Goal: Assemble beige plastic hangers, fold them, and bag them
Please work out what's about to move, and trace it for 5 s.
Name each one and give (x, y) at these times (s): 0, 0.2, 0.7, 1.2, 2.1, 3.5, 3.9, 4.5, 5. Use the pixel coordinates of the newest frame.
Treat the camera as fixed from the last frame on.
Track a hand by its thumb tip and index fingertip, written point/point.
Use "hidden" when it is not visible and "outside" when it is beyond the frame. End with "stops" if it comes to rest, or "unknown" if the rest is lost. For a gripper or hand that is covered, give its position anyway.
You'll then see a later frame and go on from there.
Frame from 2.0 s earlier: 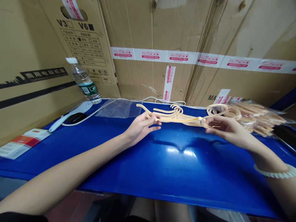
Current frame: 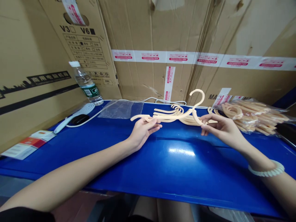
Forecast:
beige plastic hanger: (192, 112) (191, 113) (183, 133) (181, 132) (180, 125) stops
beige hanger end piece: (142, 117) (144, 120) (139, 138) (138, 137) (140, 128) stops
left hand: (160, 120)/(155, 122) (173, 145)/(173, 143) (180, 172)/(182, 156) (177, 166)/(180, 152) (174, 157)/(174, 141) (176, 164)/(181, 153) (175, 164)/(181, 157) stops
right hand: (201, 126)/(199, 122) (201, 128)/(196, 122) (195, 142)/(197, 143) (195, 141)/(197, 142) (205, 126)/(202, 124) (227, 114)/(224, 115) (227, 119)/(222, 117) (224, 119)/(220, 119) (225, 116)/(222, 117)

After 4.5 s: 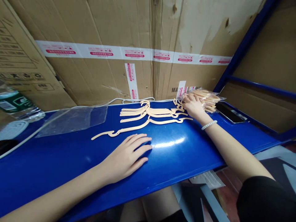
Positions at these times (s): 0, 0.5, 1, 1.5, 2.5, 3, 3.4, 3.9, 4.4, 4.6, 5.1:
beige plastic hanger: (147, 113) (147, 113) (147, 113) (148, 111) (154, 106) (150, 109) (147, 105) (145, 111) (149, 121) stops
beige hanger end piece: hidden (184, 101) (136, 129) (103, 115) (103, 110) (101, 112) (92, 115) (95, 136) (101, 137) (102, 138) (93, 141)
left hand: (146, 157)/(153, 149) (146, 157)/(152, 150) (144, 132)/(143, 129) (117, 115)/(114, 118) (115, 114)/(110, 117) (115, 119)/(109, 120) (112, 115)/(105, 117) (147, 159)/(156, 147) (147, 160)/(150, 139) (147, 159)/(150, 138) (129, 133)/(130, 125)
right hand: (185, 105)/(183, 106) (185, 102)/(183, 104) (145, 127)/(144, 128) (163, 114)/(163, 115) (164, 111)/(166, 109) (164, 113)/(165, 112) (163, 115)/(164, 114) (163, 121)/(168, 120) (168, 126)/(169, 126) (168, 124)/(169, 125) (174, 125)/(173, 120)

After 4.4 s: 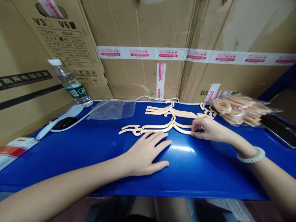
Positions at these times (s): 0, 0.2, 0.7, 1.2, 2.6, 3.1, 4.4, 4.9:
beige hanger end piece: (131, 131) (132, 132) (125, 134) (125, 133) (129, 134) stops
left hand: (169, 164)/(173, 143) (169, 163)/(173, 142) (152, 132)/(154, 124) (151, 131)/(153, 128) (164, 155)/(173, 151) stops
right hand: (192, 133)/(194, 134) (193, 132)/(194, 132) (201, 133)/(199, 127) (200, 131)/(199, 129) (195, 106)/(198, 103) (197, 108)/(199, 106) (204, 113)/(198, 111) (203, 107)/(200, 106)

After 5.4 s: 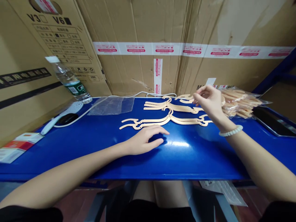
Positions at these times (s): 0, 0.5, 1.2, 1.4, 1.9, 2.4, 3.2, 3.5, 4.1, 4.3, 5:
beige plastic hanger: (168, 106) (168, 106) (171, 91) (176, 95) (179, 105) (175, 106) (180, 94) (171, 113) (172, 120) stops
beige hanger end piece: (199, 95) (145, 114) (126, 98) (127, 102) (132, 105) (130, 106) (129, 106) (133, 128) (132, 122) (133, 120) (130, 121)
left hand: (163, 140)/(169, 136) (158, 119)/(154, 123) (139, 102)/(137, 104) (140, 104)/(137, 106) (142, 109)/(137, 110) (141, 111)/(136, 112) (159, 136)/(161, 133) (167, 159)/(169, 152) (162, 145)/(161, 136) (161, 143)/(161, 136) (151, 128)/(150, 118)
right hand: (194, 96)/(197, 95) (176, 111)/(175, 111) (188, 105)/(190, 103) (190, 108)/(191, 106) (191, 111)/(193, 110) (189, 114)/(192, 112) (197, 113)/(198, 109) (194, 123)/(197, 121) (194, 125)/(195, 126) (195, 123)/(196, 123) (192, 123)/(187, 113)

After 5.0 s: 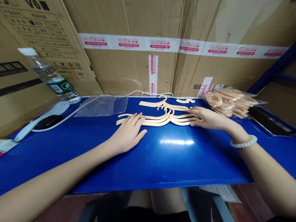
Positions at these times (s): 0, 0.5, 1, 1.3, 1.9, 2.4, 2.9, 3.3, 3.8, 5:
beige hanger end piece: (122, 123) (124, 124) (128, 122) stops
beige hanger end piece: (187, 101) (187, 101) (187, 101) (187, 101) (187, 101) (187, 101) (187, 101) (187, 101) (191, 101) (158, 110)
left hand: (146, 130)/(145, 119) (145, 128)/(148, 119) (155, 144)/(162, 138) (154, 141)/(159, 134) (154, 142)/(158, 135) (154, 142)/(158, 135) (154, 145)/(162, 142) (155, 146)/(163, 145) (154, 146)/(163, 145) (156, 135)/(158, 128)
right hand: (189, 123)/(184, 113) (192, 121)/(188, 118) (203, 118)/(202, 121) (206, 123)/(207, 124) (209, 122)/(199, 116) (207, 124)/(198, 115) (209, 113)/(202, 114) (205, 113)/(204, 115) (199, 102)/(196, 102) (169, 122)/(169, 125)

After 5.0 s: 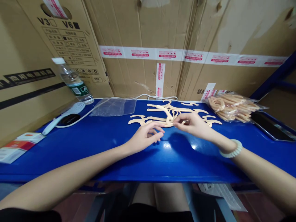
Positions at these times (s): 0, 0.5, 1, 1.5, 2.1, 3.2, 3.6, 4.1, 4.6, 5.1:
beige plastic hanger: (170, 107) (170, 107) (174, 96) (184, 106) (183, 112) (182, 101) (176, 118) (177, 125) stops
beige hanger end piece: (165, 112) (144, 114) (135, 105) (135, 108) (140, 111) (134, 110) (137, 131) (137, 125) (139, 121) (139, 122)
left hand: (163, 134)/(165, 129) (156, 121)/(152, 122) (148, 111)/(144, 112) (148, 111)/(145, 113) (149, 115)/(146, 117) (150, 114)/(150, 116) (165, 151)/(169, 151) (165, 149)/(167, 143) (165, 149)/(168, 140) (165, 149)/(167, 138)
right hand: (174, 123)/(174, 126) (179, 108)/(177, 109) (187, 104)/(187, 104) (195, 115)/(194, 112) (194, 117)/(194, 115) (194, 116)/(195, 113) (194, 127)/(195, 124) (193, 130)/(194, 130) (194, 127)/(195, 127) (206, 118)/(204, 118)

